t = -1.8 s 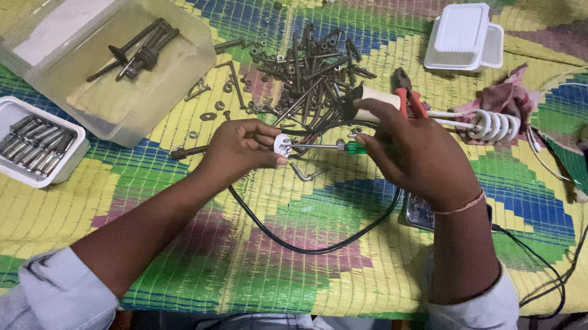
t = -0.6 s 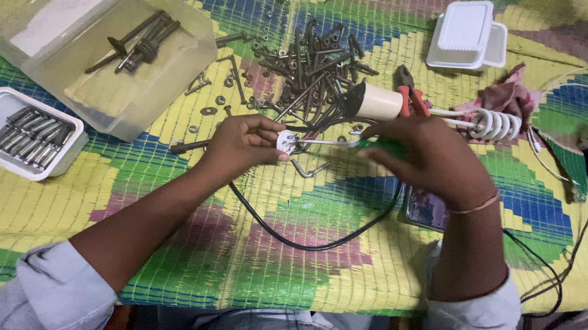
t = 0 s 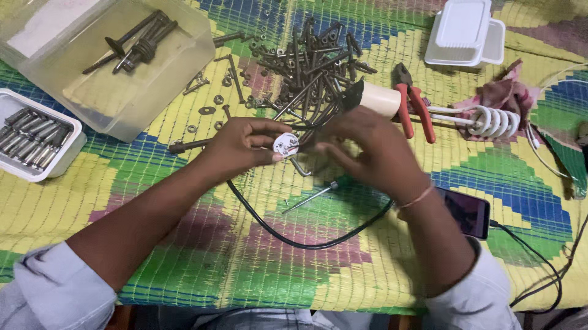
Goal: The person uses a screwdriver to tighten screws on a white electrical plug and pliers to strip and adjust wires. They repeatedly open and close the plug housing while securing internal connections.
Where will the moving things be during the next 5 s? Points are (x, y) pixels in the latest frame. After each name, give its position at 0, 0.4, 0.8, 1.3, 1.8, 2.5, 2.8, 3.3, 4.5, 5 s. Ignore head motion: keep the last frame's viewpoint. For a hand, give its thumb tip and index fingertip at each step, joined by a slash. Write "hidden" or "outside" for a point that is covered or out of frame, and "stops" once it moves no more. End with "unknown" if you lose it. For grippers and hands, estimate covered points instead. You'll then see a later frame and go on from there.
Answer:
red-handled pliers: (411, 99) (411, 99) (411, 99) (411, 99) (411, 99) (411, 99) (408, 90) (475, 54) (320, 122) (320, 124)
left hand: (279, 159)/(289, 131) (286, 161)/(293, 132) (305, 166)/(315, 135) (304, 162)/(301, 161) (304, 161)/(305, 164) (292, 135)/(302, 136) (296, 139)/(307, 135) (293, 136)/(304, 131) (282, 126)/(297, 114) (282, 125)/(290, 117)
right hand: (321, 154)/(319, 140) (308, 159)/(307, 148) (305, 153)/(306, 151) (363, 108)/(358, 122) (317, 155)/(312, 144) (405, 112)/(418, 106) (392, 113)/(413, 117) (505, 70)/(484, 53) (338, 179)/(316, 157) (339, 181)/(315, 143)

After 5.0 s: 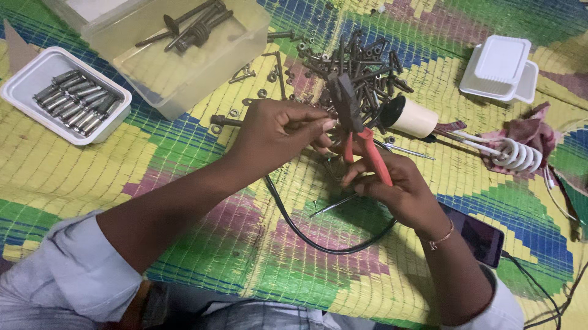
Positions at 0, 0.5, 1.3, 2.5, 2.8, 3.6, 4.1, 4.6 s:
red-handled pliers: (356, 131) (347, 138) (350, 138) (344, 139) (344, 138) (353, 140) (368, 136) (493, 92)
left hand: (325, 126)/(333, 119) (322, 129)/(324, 133) (323, 134)/(326, 134) (318, 132)/(323, 132) (320, 133)/(324, 132) (321, 129)/(328, 127) (321, 135)/(327, 141) (328, 129)/(334, 133)
right hand: (365, 190)/(347, 149) (365, 189)/(346, 169) (356, 169)/(365, 140) (331, 169)/(345, 163) (329, 168)/(338, 151) (344, 165)/(343, 162) (356, 154)/(347, 169) (466, 111)/(479, 95)

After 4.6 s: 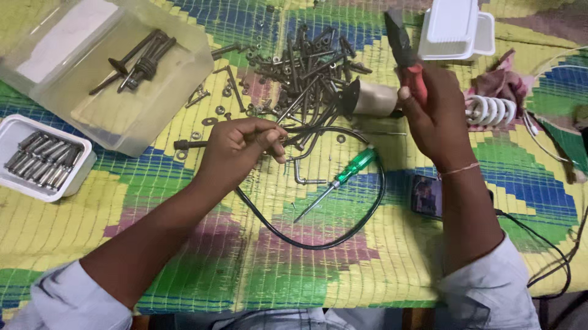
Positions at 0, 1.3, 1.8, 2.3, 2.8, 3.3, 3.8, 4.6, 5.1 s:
white electrical plug: hidden hidden (279, 162) (281, 146) (282, 149) (281, 152) (280, 152) stops
red-handled pliers: (410, 64) (406, 91) stops
black power cord: (316, 248) (313, 244) (309, 246) (308, 246) (306, 243) (303, 240) stops
left hand: (277, 134)/(285, 136) (295, 160)/(304, 152) (277, 187)/(290, 151) (283, 166)/(287, 127) (279, 163)/(292, 129) (279, 171)/(290, 134) (279, 166)/(283, 136) (278, 166)/(283, 141) (278, 168)/(283, 142)
right hand: (402, 86)/(409, 67) (298, 163)/(290, 138) (320, 144)/(324, 136) (308, 159)/(310, 149) (306, 160)/(305, 152) (307, 163)/(307, 154) (308, 164)/(302, 160) (308, 169)/(322, 156) (308, 169)/(324, 157)

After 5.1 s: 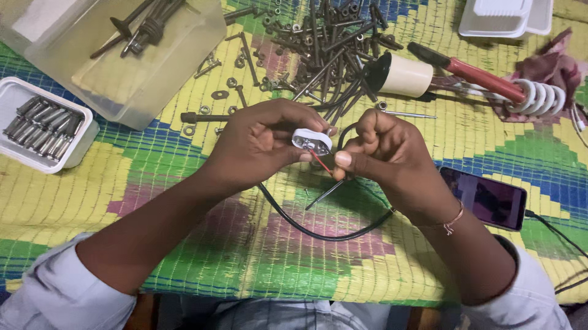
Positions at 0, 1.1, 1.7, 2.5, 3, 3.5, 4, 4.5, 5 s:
green-handled screwdriver: (339, 183) (339, 183) (339, 183) (376, 135) (366, 120) (366, 120) (362, 133) (373, 123) (448, 118)
left hand: (308, 154)/(319, 126) (314, 161)/(328, 124) (311, 150)/(322, 118) (303, 163)/(314, 133) (306, 164)/(315, 128) (306, 163)/(316, 134) (305, 164)/(308, 140) stops
right hand: (343, 158)/(363, 147) (343, 153)/(348, 138) (391, 159)/(383, 135) (434, 120)/(429, 90) (416, 110)/(422, 75) (419, 109)/(426, 71) (386, 134)/(429, 87) (387, 124)/(417, 68) (405, 126)/(413, 97)

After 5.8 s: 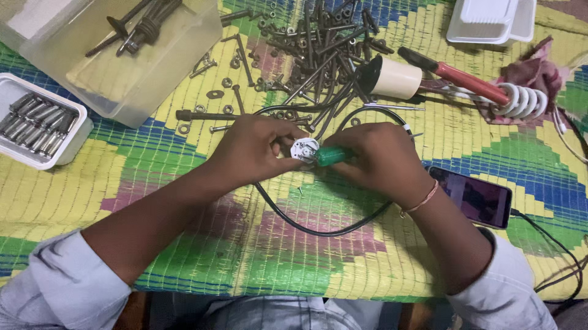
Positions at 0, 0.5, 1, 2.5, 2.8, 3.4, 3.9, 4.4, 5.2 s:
white electrical plug: (304, 150) (306, 151) (305, 148) (319, 151) (319, 150) (318, 153) (317, 153) (316, 152) (307, 151)
green-handled screwdriver: (340, 154) (335, 162) (336, 157) (386, 127) (375, 128) (368, 129) (364, 130) (354, 135) (338, 133)
black power cord: (325, 234) (326, 235) (330, 237) (342, 236) (340, 235) (338, 236) (337, 235) stops
left hand: (308, 169)/(308, 139) (304, 167)/(310, 136) (305, 164)/(311, 136) (319, 171)/(320, 142) (318, 171)/(320, 142) (317, 172)/(315, 142) (316, 173)/(316, 140) (317, 175)/(313, 146) (317, 172)/(308, 148)
right hand: (330, 167)/(327, 150) (334, 173)/(325, 152) (336, 171)/(319, 142) (377, 140)/(387, 120) (367, 140)/(374, 108) (357, 139)/(366, 115) (353, 139)/(360, 117) (345, 144)/(352, 123) (321, 149)/(322, 134)

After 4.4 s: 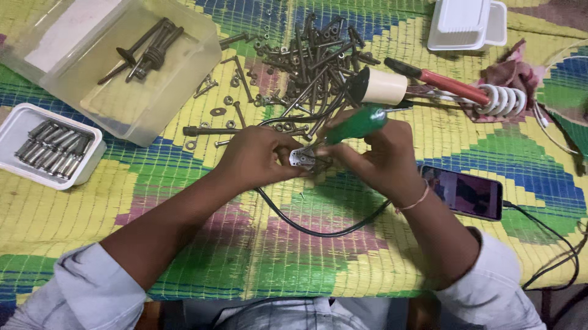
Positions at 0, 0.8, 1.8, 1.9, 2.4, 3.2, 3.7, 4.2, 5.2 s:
white electrical plug: (302, 158) (294, 157) (301, 157) (301, 157) (300, 154) (298, 147) (298, 147) (300, 148) (292, 137)
green-handled screwdriver: (333, 137) (320, 137) (317, 130) (327, 114) (399, 123) (341, 140) (337, 141) (362, 129) (352, 120)
left hand: (305, 179)/(300, 152) (305, 176)/(295, 155) (301, 171)/(294, 147) (302, 171)/(293, 146) (299, 172)/(299, 145) (300, 163)/(303, 133) (298, 164)/(303, 133) (299, 165)/(304, 136) (296, 151)/(297, 122)
right hand: (325, 146)/(330, 126) (305, 153)/(305, 139) (297, 150)/(308, 139) (300, 148)/(311, 137) (366, 110)/(372, 91) (323, 154)/(319, 142) (327, 155)/(323, 136) (346, 142)/(344, 131) (389, 115)/(404, 98)

